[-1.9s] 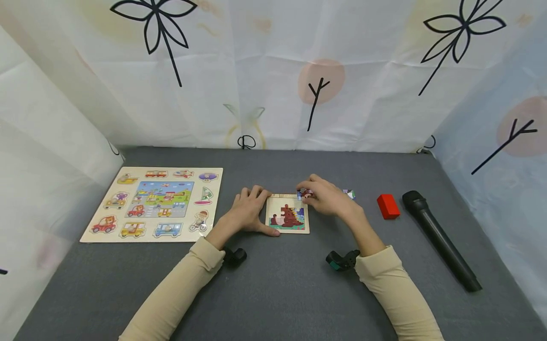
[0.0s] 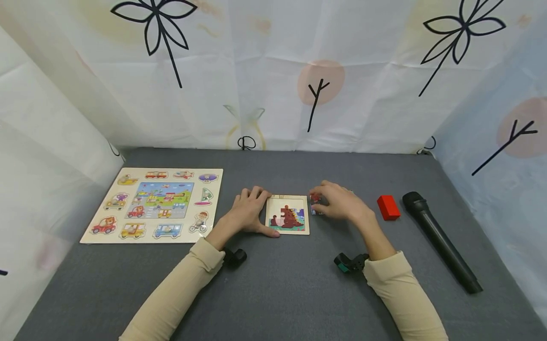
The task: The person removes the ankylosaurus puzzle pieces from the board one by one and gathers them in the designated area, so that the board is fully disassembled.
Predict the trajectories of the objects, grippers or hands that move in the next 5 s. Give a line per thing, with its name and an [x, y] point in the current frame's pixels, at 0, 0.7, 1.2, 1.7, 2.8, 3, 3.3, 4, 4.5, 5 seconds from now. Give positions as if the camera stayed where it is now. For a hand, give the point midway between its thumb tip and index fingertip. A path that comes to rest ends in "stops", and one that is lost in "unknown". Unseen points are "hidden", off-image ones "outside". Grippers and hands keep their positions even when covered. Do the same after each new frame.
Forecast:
dark red jigsaw piece with knobs: [288, 213] [288, 213] [287, 213] [287, 213] [287, 212] [287, 211] [287, 210] [291, 207] [320, 197] [333, 204]
right hand: [310, 204] [283, 207] [278, 218] [280, 220] [281, 218] [282, 216] [283, 216] [288, 210] [317, 197] [331, 207]

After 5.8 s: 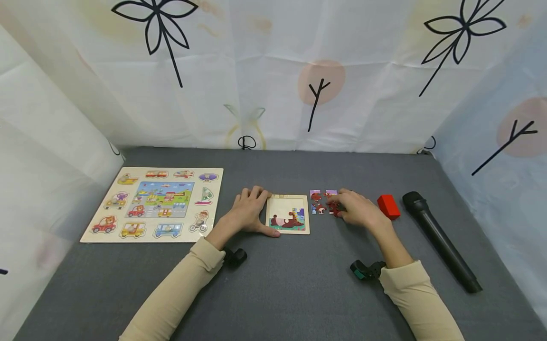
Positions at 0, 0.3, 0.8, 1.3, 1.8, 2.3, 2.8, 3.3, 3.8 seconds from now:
right hand: [332, 210] [333, 209] [326, 200] [307, 195] [290, 203] [288, 211] [292, 218] stops

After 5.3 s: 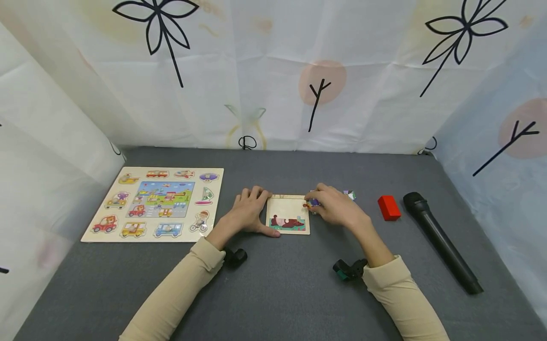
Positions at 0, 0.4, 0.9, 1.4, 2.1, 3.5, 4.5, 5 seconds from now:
blue and purple jigsaw edge piece: [313, 203] [335, 201] [352, 208] stops
right hand: [308, 207] [330, 206] [346, 212] [348, 211] [348, 211] [285, 205] [273, 229] [272, 230]

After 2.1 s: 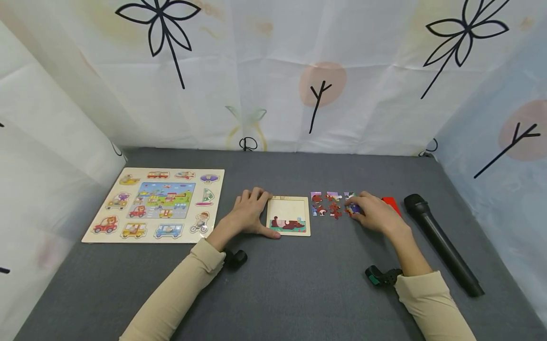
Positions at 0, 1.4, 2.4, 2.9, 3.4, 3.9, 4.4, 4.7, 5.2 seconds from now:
teal and maroon jigsaw corner piece: [276, 224] [276, 224] [275, 225] [276, 223] [275, 222] [275, 222] [276, 221] [282, 217] [308, 213]
right hand: [348, 213] [285, 207] [274, 230] [273, 231] [273, 229] [271, 229] [271, 227] [278, 221] [306, 217]

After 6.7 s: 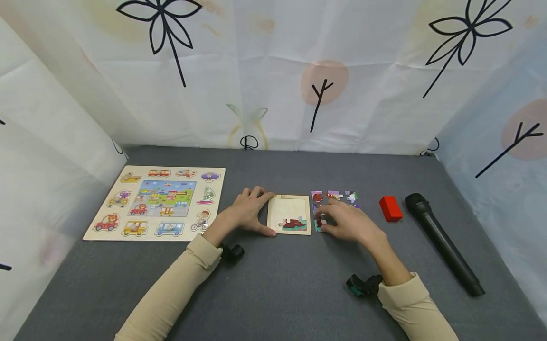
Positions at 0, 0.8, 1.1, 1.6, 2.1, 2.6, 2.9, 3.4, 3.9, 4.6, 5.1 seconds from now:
maroon, white and teal jigsaw edge piece: [291, 224] [291, 224] [291, 224] [290, 224] [290, 223] [289, 223] [289, 222] [289, 222] [291, 221] [330, 214] [336, 223]
right hand: [318, 223] [293, 212] [282, 217] [281, 225] [283, 229] [283, 230] [283, 229] [283, 229] [284, 226] [323, 218] [331, 226]

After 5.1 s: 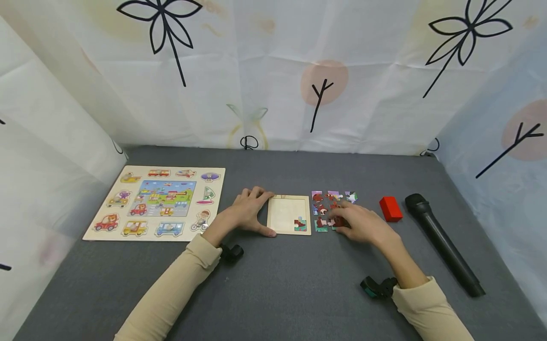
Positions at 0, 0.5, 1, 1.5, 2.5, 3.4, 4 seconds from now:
right hand: [331, 226] [332, 228] [333, 228] [326, 213] [293, 234] stops

